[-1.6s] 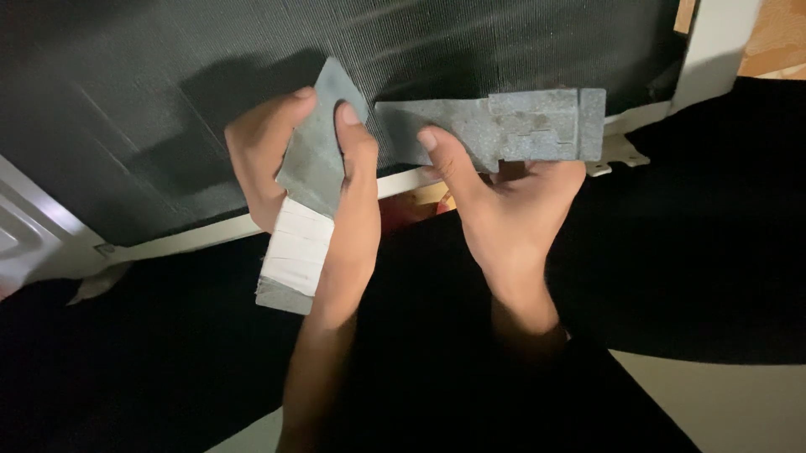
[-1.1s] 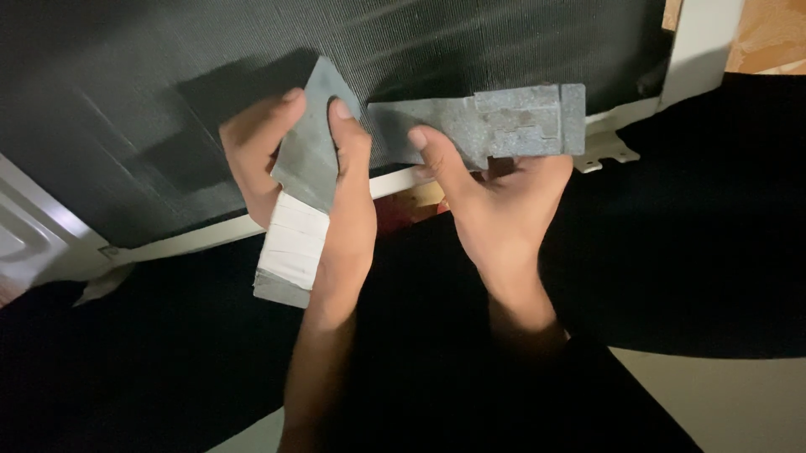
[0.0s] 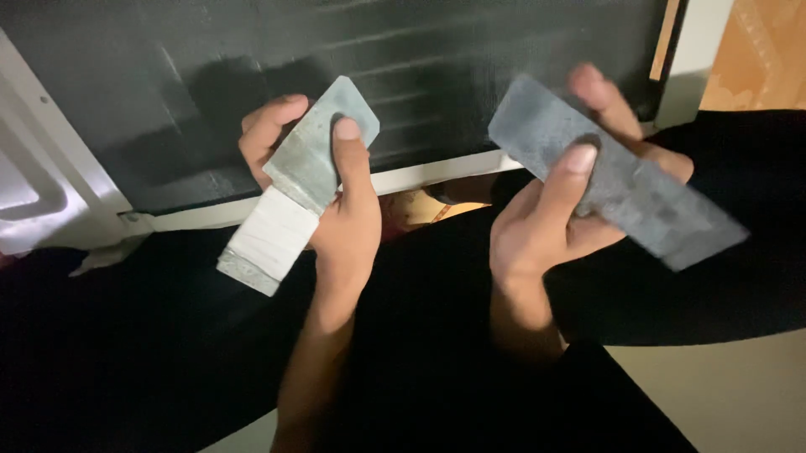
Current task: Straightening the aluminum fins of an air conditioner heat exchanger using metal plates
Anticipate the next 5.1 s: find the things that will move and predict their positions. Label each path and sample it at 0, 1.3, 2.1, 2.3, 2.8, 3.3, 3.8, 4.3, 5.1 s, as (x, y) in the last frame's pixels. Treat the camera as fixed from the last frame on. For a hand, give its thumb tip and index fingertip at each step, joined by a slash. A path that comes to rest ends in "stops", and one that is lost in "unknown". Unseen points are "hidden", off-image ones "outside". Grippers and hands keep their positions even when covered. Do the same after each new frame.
plain grey galvanized metal plate: (611, 172) (478, 155) (433, 163) (433, 164) (432, 165) (567, 162) (564, 99) (542, 86) (533, 84)
left hand: (349, 124)/(298, 104) (353, 126)/(310, 103) (355, 126)/(315, 104) (354, 127)/(318, 104) (355, 129)/(318, 105) (352, 127)/(312, 105) (356, 126)/(312, 101) (360, 125)/(316, 101) (361, 128)/(318, 105)
right hand: (580, 151)/(616, 142) (414, 139)/(427, 116) (398, 152)/(385, 117) (399, 154)/(385, 119) (398, 151)/(385, 119) (467, 118)/(477, 94) (473, 91)/(507, 38) (460, 93)/(474, 60) (450, 94)/(466, 62)

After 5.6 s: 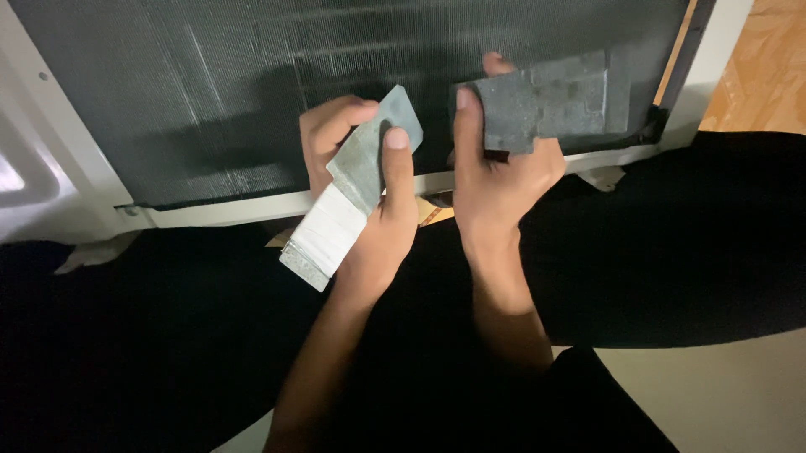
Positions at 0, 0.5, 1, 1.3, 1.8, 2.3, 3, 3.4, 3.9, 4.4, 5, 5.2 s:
metal plate with white tape wrap: (353, 190) (353, 191) (353, 192) (353, 193) (354, 193) (355, 191) (351, 187) (313, 185) (318, 183) (322, 184) (333, 185) (332, 184)
plain grey galvanized metal plate: (542, 103) (598, 92) (574, 72) (572, 73) (534, 79) (536, 108) (594, 142) (557, 132) (513, 129) (507, 130) (502, 127) (499, 126)
left hand: (402, 138)/(368, 110) (401, 139)/(367, 112) (404, 137)/(369, 107) (403, 138)/(368, 108) (403, 140)/(368, 111) (405, 137)/(372, 109) (400, 137)/(365, 110) (360, 144)/(330, 114) (377, 141)/(346, 116) (382, 140)/(348, 112) stops
right hand: (468, 95)/(493, 69) (514, 83)/(544, 54) (488, 75)/(524, 39) (491, 74)/(521, 40) (470, 81)/(494, 50) (465, 130)/(481, 100) (507, 133)/(533, 106) (517, 130)/(538, 76) (516, 131)/(518, 98) (508, 128)/(503, 104) (500, 127)/(494, 106) (495, 127)/(491, 107)

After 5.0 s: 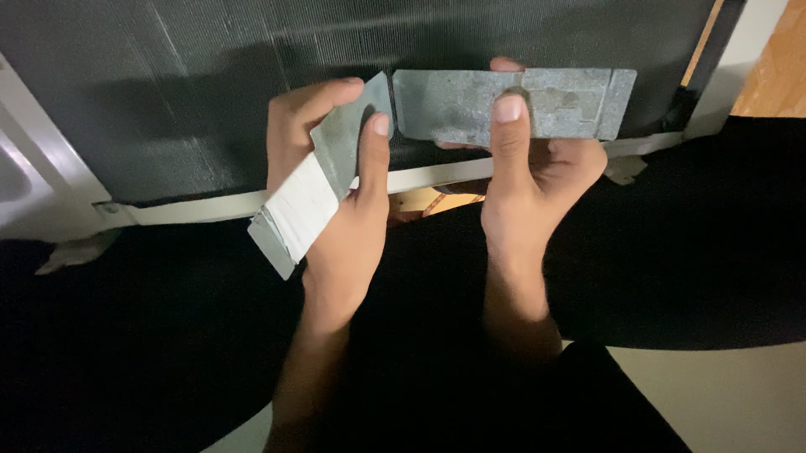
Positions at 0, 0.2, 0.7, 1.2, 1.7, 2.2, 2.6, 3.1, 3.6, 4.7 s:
metal plate with white tape wrap: (327, 170) (326, 169) (323, 167) (318, 160) (321, 157) (320, 154) (328, 160) (329, 167) (334, 172) (259, 192)
plain grey galvanized metal plate: (511, 106) (509, 105) (507, 107) (506, 111) (509, 103) (508, 98) (508, 112) (501, 120) (494, 122) (539, 95)
left hand: (380, 123)/(350, 90) (378, 122)/(348, 88) (376, 116)/(354, 75) (375, 113)/(337, 61) (377, 108)/(353, 69) (378, 106)/(355, 68) (381, 113)/(365, 75) (377, 125)/(353, 90) (379, 128)/(356, 94) (314, 117)/(273, 91)
right hand: (509, 105)/(503, 82) (503, 106)/(500, 84) (500, 105)/(496, 78) (496, 109)/(489, 90) (463, 111)/(482, 83) (462, 117)/(527, 143) (463, 124)/(503, 191) (457, 133)/(478, 128) (452, 139)/(491, 115) (531, 118)/(598, 64)

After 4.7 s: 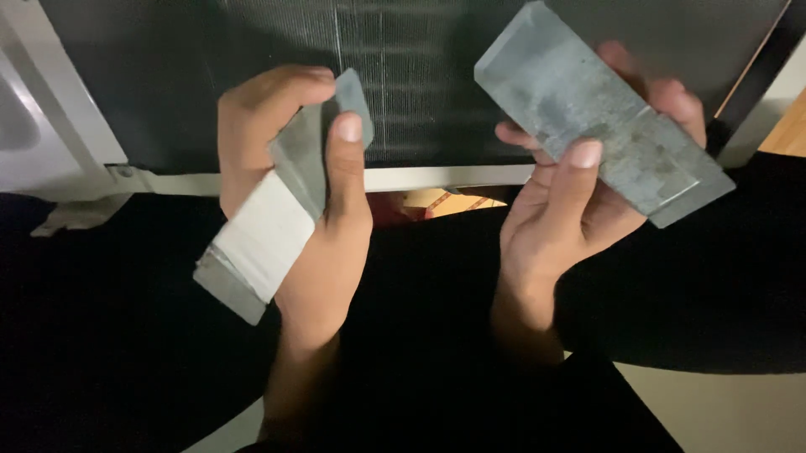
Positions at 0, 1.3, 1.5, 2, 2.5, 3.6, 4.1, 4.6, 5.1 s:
metal plate with white tape wrap: (293, 196) (292, 174) (294, 174) (292, 172) (295, 166) (304, 173) (309, 175) (315, 175) (289, 181)
plain grey galvanized metal plate: (598, 116) (530, 123) (532, 123) (530, 121) (530, 123) (518, 132) (512, 130) (509, 133) (524, 128)
left hand: (358, 119)/(321, 89) (374, 114)/(337, 87) (378, 113)/(340, 85) (374, 115)/(337, 88) (376, 114)/(337, 85) (374, 119)/(344, 101) (375, 122)/(349, 107) (376, 120)/(351, 105) (360, 127)/(336, 111)
right hand: (587, 139)/(670, 90) (495, 127)/(617, 77) (494, 132)/(613, 75) (494, 132)/(609, 79) (490, 133)/(589, 82) (478, 145)/(576, 90) (472, 141)/(565, 87) (467, 148)/(557, 94) (488, 142)/(581, 90)

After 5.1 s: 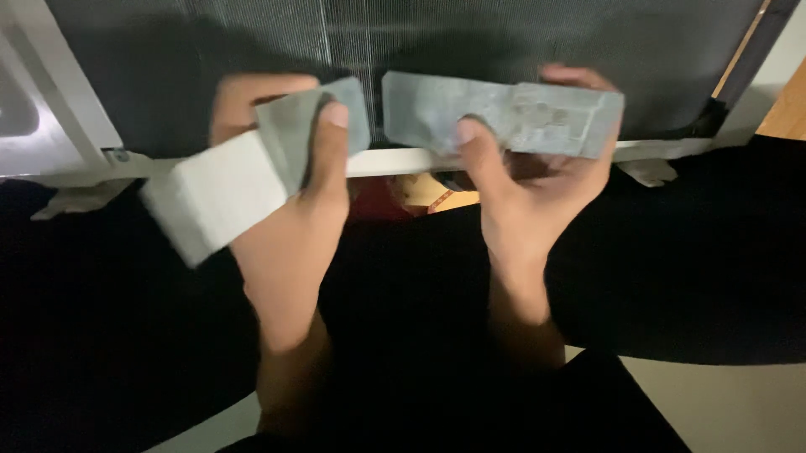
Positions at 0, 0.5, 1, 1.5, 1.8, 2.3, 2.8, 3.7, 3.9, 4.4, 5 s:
metal plate with white tape wrap: (270, 162) (276, 151) (274, 150) (276, 147) (280, 145) (284, 144) (287, 142) (228, 174) (236, 170) (256, 161) (219, 137)
plain grey galvanized metal plate: (501, 116) (504, 96) (501, 97) (502, 97) (502, 97) (499, 96) (501, 96) (589, 129) (579, 153) (553, 154) (560, 149)
left hand: (339, 113)/(314, 96) (346, 95)/(327, 64) (343, 93)/(325, 66) (347, 92)/(325, 64) (350, 94)/(326, 62) (354, 91)/(333, 62) (353, 91)/(334, 62) (293, 95)/(253, 63) (286, 82)/(262, 70) (321, 89)/(289, 71) (306, 83)/(250, 48)
right hand: (468, 131)/(554, 76) (469, 105)/(594, 48) (468, 110)/(588, 53) (468, 107)/(580, 51) (471, 106)/(579, 53) (464, 108)/(567, 54) (470, 110)/(568, 59) (554, 128)/(669, 114) (536, 139)/(630, 119) (471, 125)/(501, 107) (516, 118)/(539, 103)

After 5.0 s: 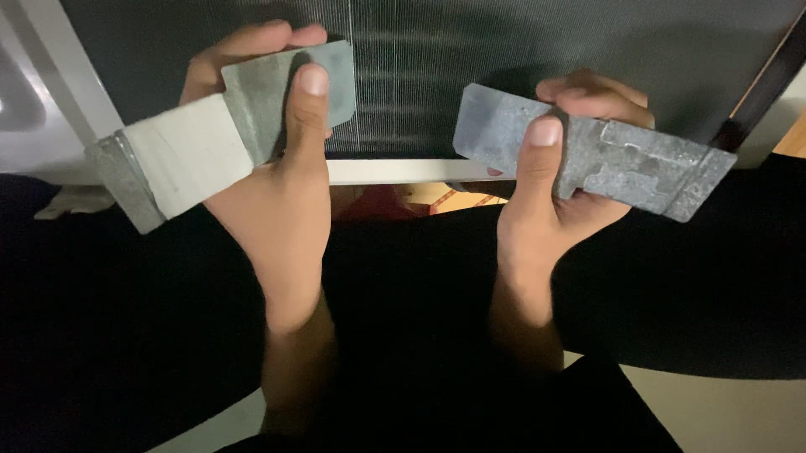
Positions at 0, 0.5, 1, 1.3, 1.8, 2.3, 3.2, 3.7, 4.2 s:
metal plate with white tape wrap: (236, 130) (228, 122) (229, 120) (232, 123) (235, 124) (242, 116) (359, 55) (426, 42) outside
plain grey galvanized metal plate: (589, 151) (572, 142) (498, 100) (492, 98) (490, 92) (488, 88) (637, 25) (594, 10) outside
left hand: (326, 75)/(271, 36) (318, 64)/(273, 35) (328, 65)/(277, 38) (332, 64)/(280, 40) (333, 65)/(284, 37) (334, 63)/(293, 35) (393, 56)/outside (436, 68)/outside outside
right hand: (544, 117)/(569, 103) (531, 130)/(567, 90) (475, 121)/(612, 63) (468, 118)/(591, 67) (465, 112)/(586, 53) (464, 112)/(579, 40) (596, 67)/outside (580, 38)/outside outside

